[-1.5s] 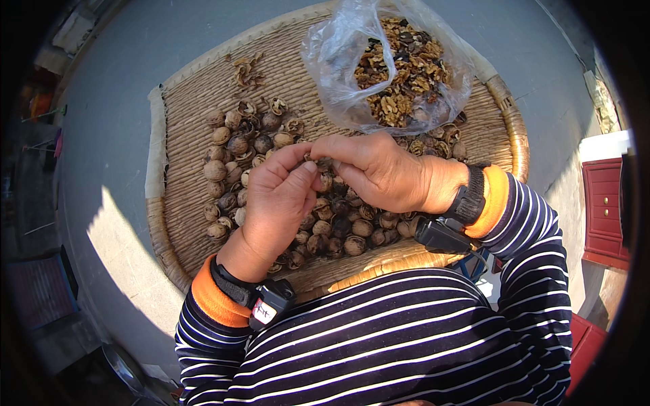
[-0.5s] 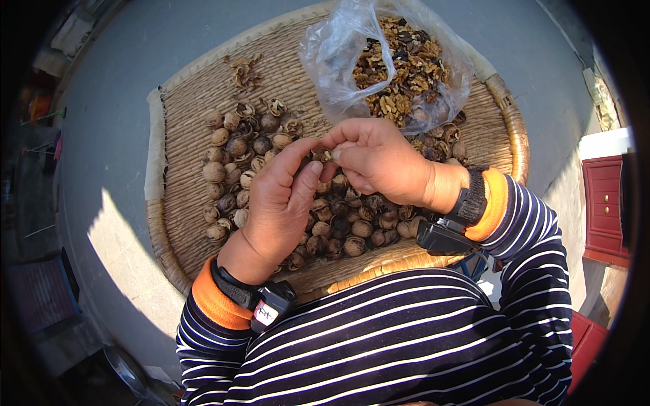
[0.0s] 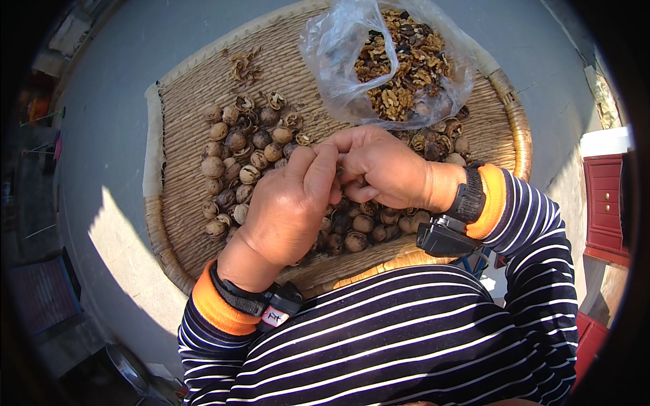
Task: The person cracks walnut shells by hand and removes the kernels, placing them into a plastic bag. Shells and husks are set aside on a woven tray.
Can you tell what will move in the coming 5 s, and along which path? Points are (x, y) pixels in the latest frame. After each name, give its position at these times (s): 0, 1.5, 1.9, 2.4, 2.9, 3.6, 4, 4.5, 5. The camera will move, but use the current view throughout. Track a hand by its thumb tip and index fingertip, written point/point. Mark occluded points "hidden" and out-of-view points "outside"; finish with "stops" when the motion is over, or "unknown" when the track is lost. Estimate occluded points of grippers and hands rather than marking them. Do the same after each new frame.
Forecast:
handful of broken walnut shells: (338, 165) (280, 133) (270, 127) (237, 151) (245, 162) (292, 170) (298, 171) (298, 166) (302, 165)
left hand: (323, 187)/(339, 148) (294, 146)/(280, 116) (279, 137)/(265, 105) (214, 130)/(253, 104) (231, 123)/(255, 108) (319, 172)/(320, 126) (323, 166)/(317, 135) (324, 165)/(319, 133) (326, 165)/(324, 154)
right hand: (344, 175)/(312, 167) (353, 214)/(311, 207) (396, 357)/(361, 349) (342, 214)/(326, 205) (335, 202)/(331, 194) (329, 138)/(312, 140) (323, 133)/(314, 138) (324, 132)/(317, 145) (326, 135)/(324, 133)

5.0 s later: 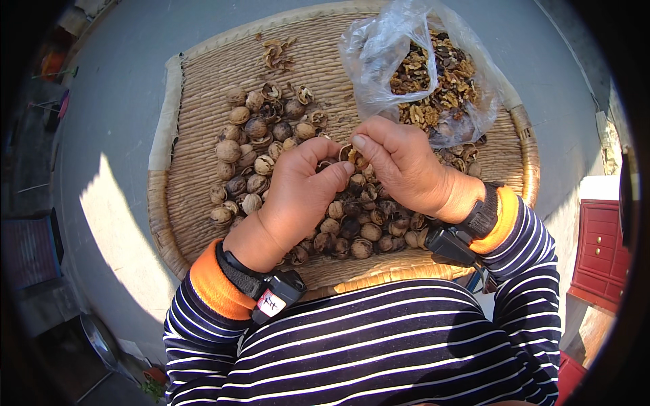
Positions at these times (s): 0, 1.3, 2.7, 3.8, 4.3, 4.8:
handful of broken walnut shells: (325, 164) (350, 192) (334, 182) (337, 187) stops
left hand: (350, 169)/(349, 157) (344, 139)/(380, 160) (334, 139)/(356, 155) (347, 152)/(358, 162) (352, 155)/(358, 164) (351, 158)/(363, 164)
right hand: (357, 139)/(354, 136) (393, 105)/(342, 125) (382, 146)/(370, 144) (440, 154)/(432, 143) (422, 166)/(409, 146) (418, 165)/(406, 151)

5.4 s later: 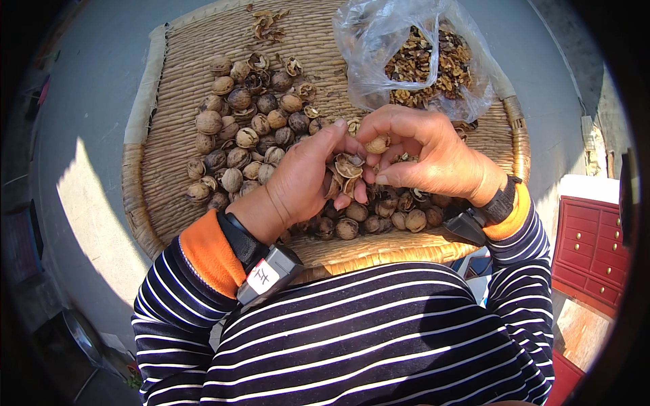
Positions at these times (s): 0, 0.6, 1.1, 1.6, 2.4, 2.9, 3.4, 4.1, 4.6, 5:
handful of broken walnut shells: (344, 173) (328, 165) (330, 168) (322, 150) (302, 138) (311, 147) (320, 165) (324, 167) (324, 174) (326, 172)
round light tan walnut: (378, 143) (406, 127) (423, 117) (414, 129) hidden hidden hidden hidden hidden hidden
left hand: (338, 120)/(371, 156) (348, 132)/(346, 139) (345, 131)/(355, 139) (333, 114)/(351, 122) (316, 96)/(321, 107) (325, 112)/(329, 117) (337, 134)/(343, 135) (346, 130)/(350, 142) stops
right hand: (382, 169)/(364, 139) (409, 149)/(400, 131) (405, 133)/(397, 117) (393, 144)/(390, 136) (371, 169)/(362, 161) (370, 164)/(367, 161) (371, 146)/(370, 141) (410, 170)/(402, 166) (400, 172)/(387, 164) (400, 172)/(395, 164)

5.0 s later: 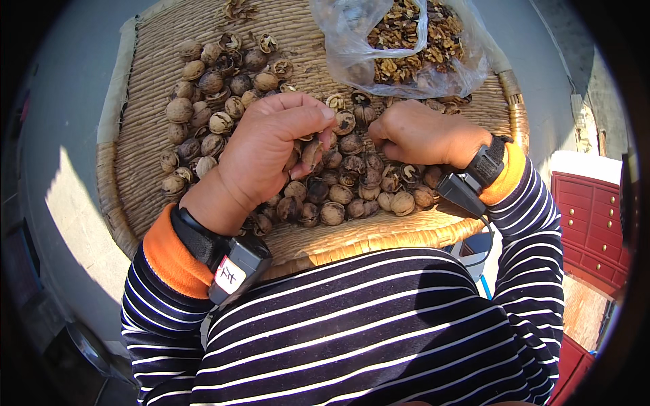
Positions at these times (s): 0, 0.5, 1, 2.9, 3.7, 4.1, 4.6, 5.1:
handful of broken walnut shells: (307, 151) (327, 163) (300, 135) (321, 156) (318, 150) stops
round light tan walnut: hidden (396, 123) (404, 100) (388, 108) (386, 105) (388, 106) (406, 92) (398, 116)
cracked walnut with dark kernel: hidden hidden hidden (346, 119) (338, 109) (334, 105) (351, 104) (339, 113)
left hand: (325, 108)/(331, 121) (334, 113)/(359, 141) (313, 85)/(334, 95) (337, 120)/(344, 127) (329, 113)/(341, 108) (337, 114)/(341, 107) (344, 116)/(347, 109) (337, 124)/(343, 111)
right hand: (389, 148)/(383, 141) (367, 152)/(354, 137) (358, 124)/(358, 108) (357, 124)/(342, 99) (349, 118)/(352, 111) (345, 122)/(341, 99) (376, 109)/(369, 97) (364, 127)/(354, 105)

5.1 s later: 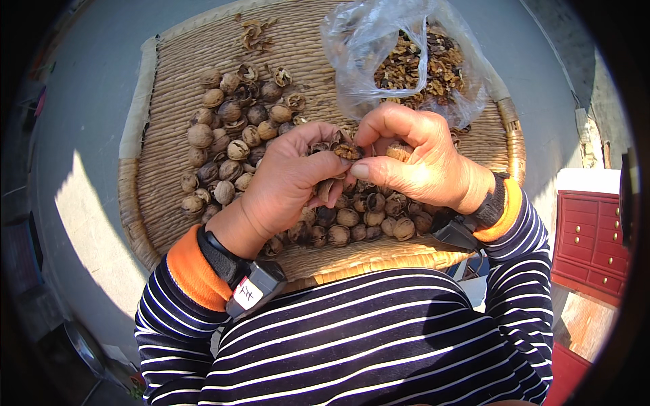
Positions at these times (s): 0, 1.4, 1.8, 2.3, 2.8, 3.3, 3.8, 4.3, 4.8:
handful of broken walnut shells: (327, 179) (325, 177) (322, 175) (322, 174) (320, 174) (324, 177) (313, 163) (297, 149) (299, 147)
round light tan walnut: (398, 151) hidden (402, 158) (401, 159) (400, 159) (431, 140) (465, 118) hidden hidden
cracked walnut with dark kernel: (346, 148) (349, 144) (354, 144) (357, 140) (358, 150) (357, 161) (427, 90) hidden hidden
left hand: (344, 158)/(351, 145) (342, 156)/(350, 139) (341, 150)/(348, 142) (336, 147)/(346, 146) (334, 143)/(340, 144) (343, 155)/(345, 152) (319, 135)/(324, 139) (303, 115)/(306, 119) (301, 113)/(306, 119)
right hand: (368, 161)/(359, 142) (377, 145)/(349, 132) (377, 145)/(352, 128) (384, 141)/(354, 125) (377, 145)/(355, 134) (371, 152)/(350, 145) (451, 90)/(424, 74) (460, 66)/(451, 57) (365, 187)/(366, 175)

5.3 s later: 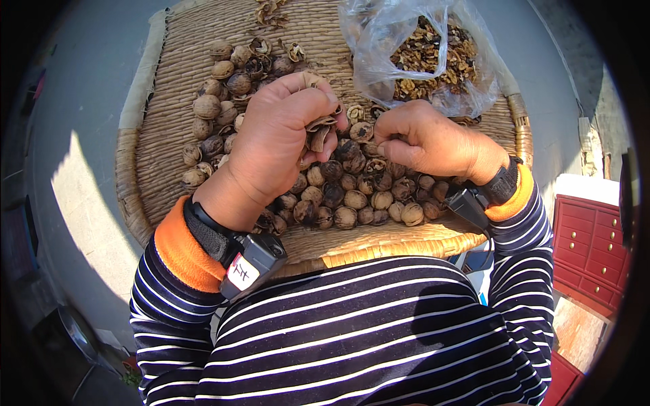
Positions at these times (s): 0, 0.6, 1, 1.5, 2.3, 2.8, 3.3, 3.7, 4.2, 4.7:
handful of broken walnut shells: (320, 130) (312, 117) (313, 120) (333, 147) (76, 203) (198, 212) hidden hidden hidden hidden
round light tan walnut: hidden hidden hidden hidden hidden hidden (370, 160) (369, 127) (360, 125) (358, 121)
left hand: (330, 95)/(336, 99) (317, 85)/(320, 91) (319, 87)/(320, 92) (339, 117)/(344, 118) (50, 191)/(55, 183) (176, 201)/(188, 197) (113, 217)/(113, 201) (348, 96)/(364, 81) (352, 148)/(369, 106) (362, 139)/(369, 104)
right hand: (389, 149)/(387, 144) (365, 156)/(354, 136) (364, 152)/(361, 143) (390, 177)/(378, 156) (372, 171)/(368, 166) (379, 149)/(378, 143) (377, 120)/(347, 144) (366, 131)/(346, 111) (375, 124)/(357, 110) (374, 128)/(354, 112)

